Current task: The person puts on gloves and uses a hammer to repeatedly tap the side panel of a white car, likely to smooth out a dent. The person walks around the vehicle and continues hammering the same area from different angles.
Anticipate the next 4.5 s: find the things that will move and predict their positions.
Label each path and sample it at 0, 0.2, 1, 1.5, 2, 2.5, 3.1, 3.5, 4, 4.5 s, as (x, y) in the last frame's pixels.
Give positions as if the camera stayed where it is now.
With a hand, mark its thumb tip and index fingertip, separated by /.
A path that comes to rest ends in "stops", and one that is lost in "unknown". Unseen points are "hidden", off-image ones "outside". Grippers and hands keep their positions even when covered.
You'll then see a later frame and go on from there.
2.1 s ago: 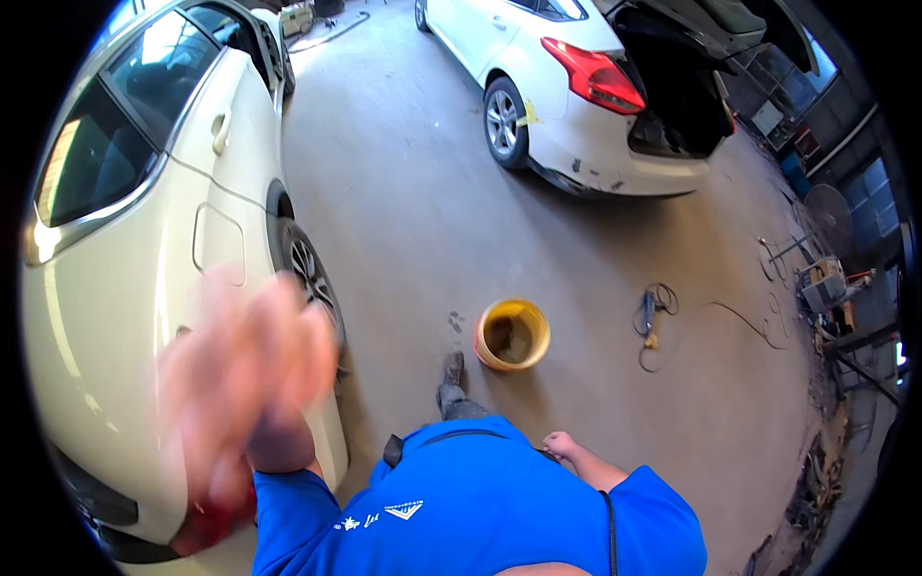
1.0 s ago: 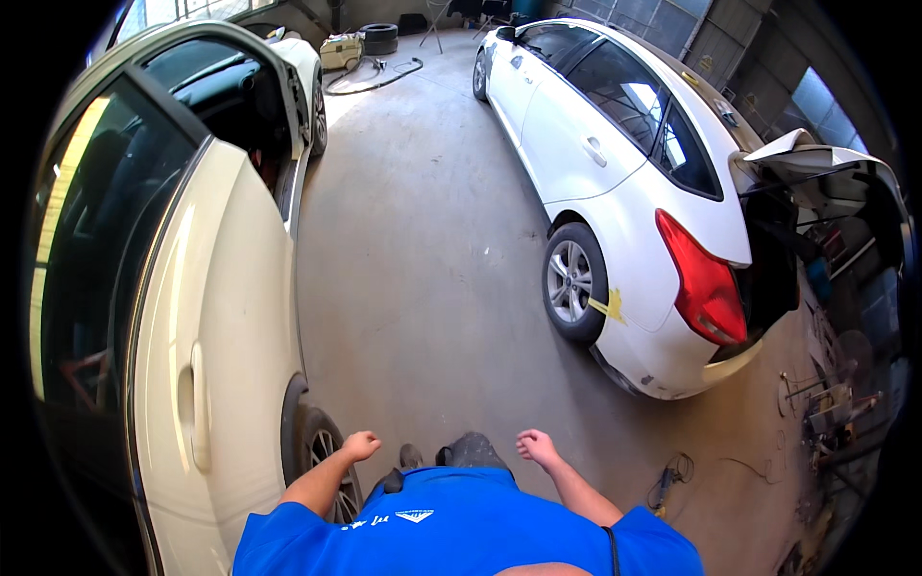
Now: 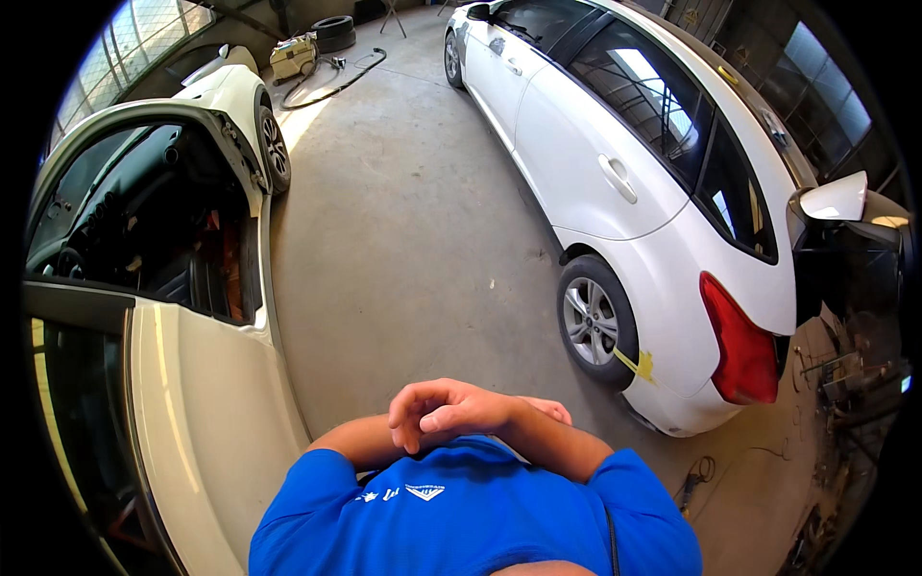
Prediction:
white knit glove with blue cuff: (775, 130) (775, 130) (775, 130) (775, 130) (775, 130) (775, 130) (779, 125) (732, 57) (522, 60) (439, 84)
white knit glove with blue cuff: hidden hidden hidden hidden (782, 135) (782, 135) (783, 133) (742, 68) (529, 59) (447, 78)
left hand: (526, 418)/(546, 430) (464, 371)/(485, 385) (361, 386)/(358, 385) (475, 316)/(472, 312) (390, 325)/(386, 329) (481, 257)/(481, 253) (482, 243)/(478, 245) (476, 250)/(470, 253) (466, 160)/(468, 164) (441, 86)/(440, 76)
right hand: (427, 426)/(392, 422) (447, 359)/(400, 347) (504, 476)/(500, 476) (570, 431)/(566, 432) (592, 311)/(590, 310) (754, 152)/(759, 142) (789, 143)/(794, 146) (754, 51)/(752, 49) (538, 54)/(530, 48) (452, 74)/(446, 72)

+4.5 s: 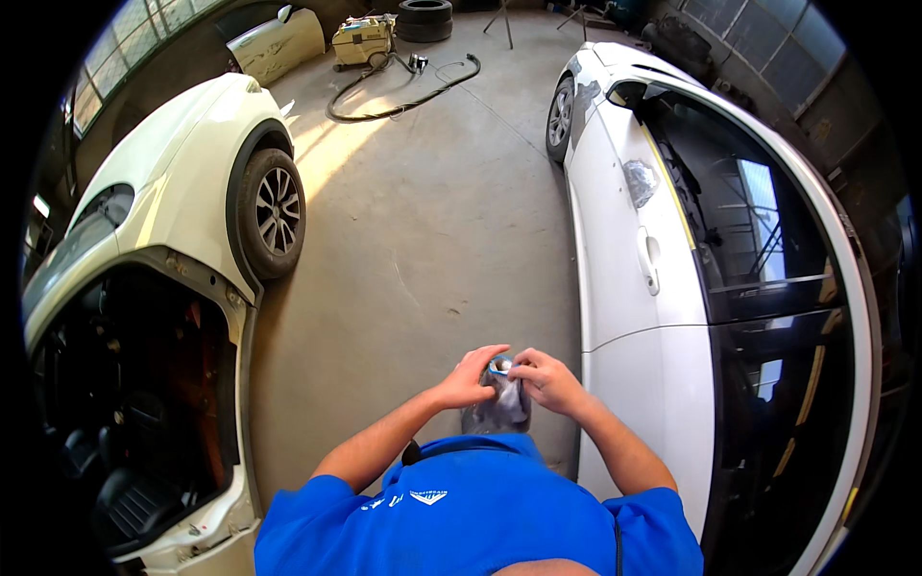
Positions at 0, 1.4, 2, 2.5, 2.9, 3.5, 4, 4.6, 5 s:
white knit glove with blue cuff: (491, 386) (396, 45) (365, 17) outside outside outside outside outside outside
white knit glove with blue cuff: (509, 395) (430, 45) (404, 17) (400, 2) outside outside outside outside hidden
left hand: (494, 387)/(505, 346) (391, 42)/(389, 42) (360, 13)/(364, 13) outside outside outside outside outside (367, 0)/(370, 3)
right hand: (525, 379)/(514, 377) (445, 39)/(433, 39) (408, 13)/(406, 11) outside outside outside stops

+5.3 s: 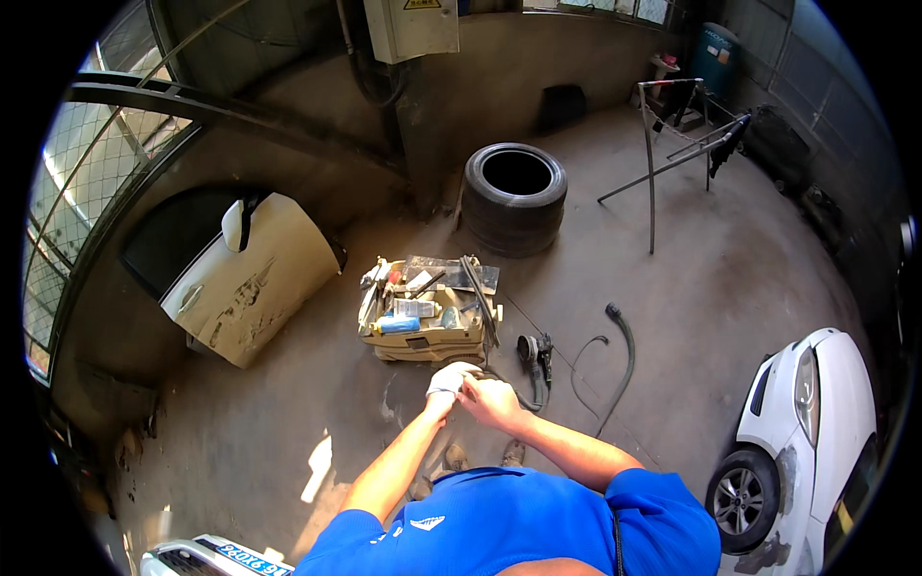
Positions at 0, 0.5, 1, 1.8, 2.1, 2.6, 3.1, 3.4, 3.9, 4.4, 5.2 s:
white knit glove with blue cuff: (451, 379) (444, 363) (446, 356) (446, 390) (477, 420) (470, 434) (468, 436) (461, 441) (446, 443) (457, 400) (421, 381)
white knit glove with blue cuff: hidden hidden (460, 439) (506, 424) (521, 418) (514, 430) (497, 443) (488, 450) (470, 448) (490, 411) (467, 439)
left hand: (467, 378)/(477, 365) (452, 338)/(470, 348) (451, 328)/(460, 317) (473, 396)/(467, 377) (494, 433)/(490, 426) (497, 445)/(498, 441) (493, 447)/(502, 428) (492, 452)/(497, 440) (484, 436)/(489, 434) (448, 376)/(457, 386) (430, 358)/(429, 355)
right hand: (460, 396)/(470, 395) (452, 405)/(459, 409) (443, 411)/(451, 412) (457, 403)/(467, 402) (489, 383)/(494, 395) (481, 404)/(478, 412) (458, 413)/(469, 410) (455, 438)/(460, 432) (443, 436)/(447, 440) (443, 432)/(456, 427) (453, 420)/(454, 420)

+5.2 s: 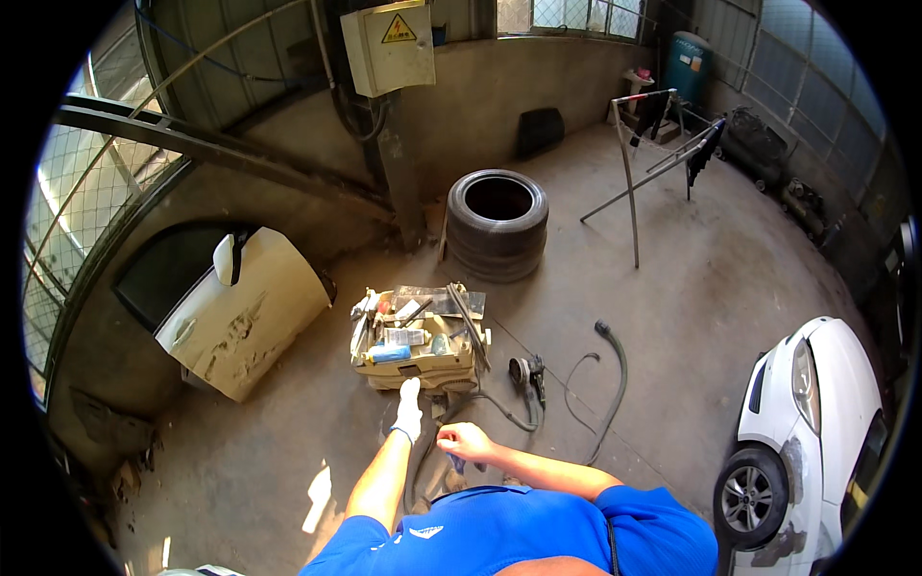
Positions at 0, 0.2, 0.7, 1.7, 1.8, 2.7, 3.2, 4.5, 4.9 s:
white knit glove with blue cuff: (409, 408) (421, 425) (438, 440) (430, 439) (430, 439) (458, 444) (454, 443) (495, 430) (467, 449)
white knit glove with blue cuff: (458, 459) (476, 436) (467, 443) (453, 436) (452, 436) (483, 407) (473, 398) (532, 427) (498, 447)
left hand: (416, 384)/(415, 381) (430, 396)/(436, 416) (460, 416)/(464, 431) (454, 428)/(451, 434) (457, 428)/(453, 435) (500, 433)/(491, 435) (483, 429)/(476, 432) (522, 431)/(511, 429) (494, 448)/(489, 447)
right hand: (442, 442)/(444, 441) (471, 416)/(470, 420) (461, 427)/(462, 426) (450, 456)/(451, 451) (451, 459)/(452, 454) (469, 415)/(465, 411) (454, 381)/(439, 392) (494, 433)/(488, 427) (473, 467)/(472, 460)

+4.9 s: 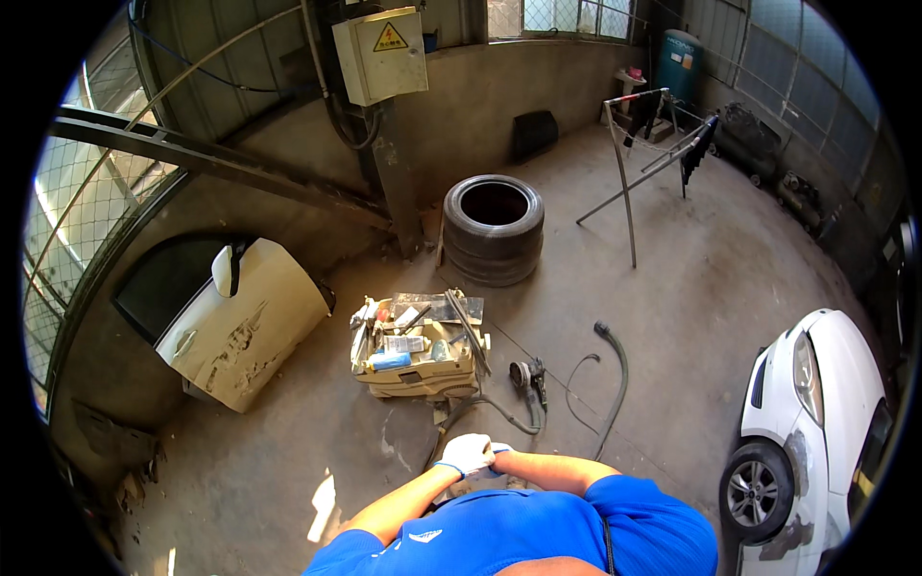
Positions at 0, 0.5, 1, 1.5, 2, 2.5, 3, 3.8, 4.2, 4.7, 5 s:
white knit glove with blue cuff: (465, 454) (466, 453) (479, 447) (484, 451) (509, 450) (506, 424) (416, 427) (420, 330) (406, 333) (557, 403) (684, 458)
white knit glove with blue cuff: (497, 451) (494, 455) (504, 445) (497, 418) (512, 414) (564, 407) (622, 496) (593, 489) (575, 484) (609, 436) (720, 480)
metal body hammer: (415, 320) (415, 320) (415, 320) (415, 320) (415, 320) (415, 320) (415, 320) (392, 242) (397, 192) (685, 283) (802, 440)
left hand: (492, 452)/(487, 450) (494, 452)/(487, 446) (509, 444)/(500, 438) (511, 437)/(501, 442) (542, 440)/(528, 458) (541, 435)/(522, 411) (439, 427)/(432, 418) (418, 312)/(421, 320) (408, 312)/(412, 322) (578, 411)/(572, 410) (683, 482)/(700, 471)
right hand: (473, 472)/(472, 465) (469, 474)/(471, 471) (470, 455)/(469, 455) (482, 408)/(477, 411) (489, 410)/(482, 414) (549, 401)/(557, 395) (607, 489)/(622, 480) (572, 540)/(566, 543) (558, 476)/(556, 481) (606, 413)/(602, 410) (732, 453)/(729, 451)

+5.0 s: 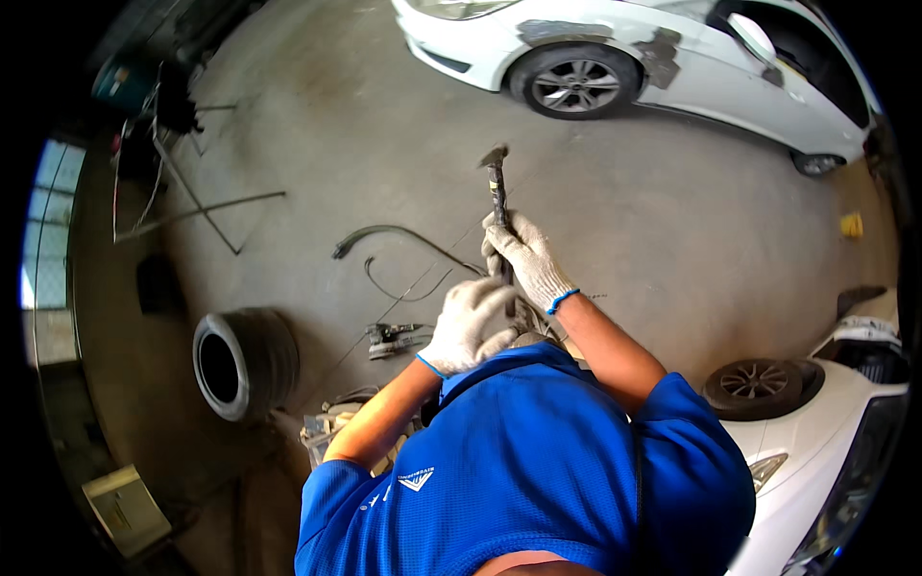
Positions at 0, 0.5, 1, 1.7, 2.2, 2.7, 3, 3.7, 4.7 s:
white knit glove with blue cuff: (470, 325) (423, 206) (588, 27) (775, 40) (793, 86) (762, 103) (761, 106) (769, 111) (746, 89)
white knit glove with blue cuff: (529, 259) (624, 245) (607, 318) (747, 193) (792, 179) (789, 172) (782, 163) (779, 162) (777, 158)
metal body hammer: (500, 206) (621, 216) (619, 299) (757, 181) (803, 172) (796, 168) (789, 162) (785, 160) (782, 157)
left hand: (507, 331)/(502, 292) (448, 198)/(439, 187) (604, 37)/(604, 30) (777, 56)/(789, 57) (790, 94)/(798, 100) (757, 102)/(763, 110) (757, 108)/(762, 114) (764, 112)/(769, 118) (744, 90)/(744, 99)
right hand: (491, 230)/(488, 231) (615, 231)/(618, 237) (611, 303)/(608, 314) (749, 184)/(743, 187) (794, 175)/(791, 173) (788, 168)/(786, 167) (781, 160)/(778, 158) (777, 158)/(775, 156) (776, 154)/(773, 151)

